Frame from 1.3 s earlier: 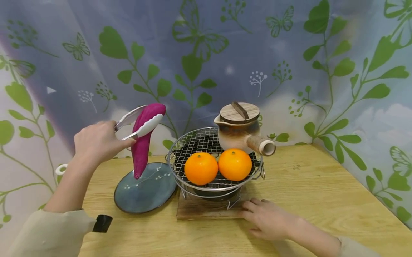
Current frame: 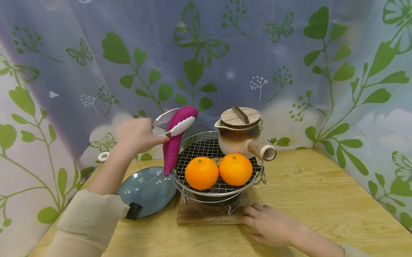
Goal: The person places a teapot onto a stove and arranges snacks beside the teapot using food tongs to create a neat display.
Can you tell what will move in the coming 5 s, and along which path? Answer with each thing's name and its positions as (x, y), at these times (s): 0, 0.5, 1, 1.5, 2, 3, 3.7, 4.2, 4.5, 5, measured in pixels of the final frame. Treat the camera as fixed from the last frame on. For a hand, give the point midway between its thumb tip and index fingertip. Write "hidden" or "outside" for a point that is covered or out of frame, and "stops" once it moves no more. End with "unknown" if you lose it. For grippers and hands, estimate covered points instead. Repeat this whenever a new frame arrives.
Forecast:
purple sweet potato: (174, 139) (183, 140) (184, 143) (187, 143) (188, 144) (190, 144) stops
white-tipped metal food tongs: (158, 129) (169, 130) (170, 132) (174, 132) (175, 133) (180, 134) (182, 136) (182, 136) (179, 135) (176, 136)
left hand: (161, 138) (170, 139) (172, 140) (175, 138) (176, 139) (184, 135) (185, 140) (185, 141) (182, 141) (180, 139)

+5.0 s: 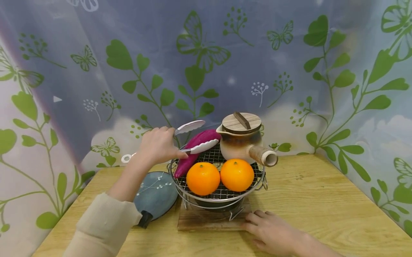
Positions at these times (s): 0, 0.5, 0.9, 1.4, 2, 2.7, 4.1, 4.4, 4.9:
white-tipped metal food tongs: (178, 141) (168, 143) (163, 143) (148, 144) (124, 155) (105, 173) (95, 197) (96, 199) (99, 201)
left hand: (182, 144) (174, 143) (167, 144) (154, 141) (132, 155) (113, 173) (105, 195) (108, 197) (110, 199)

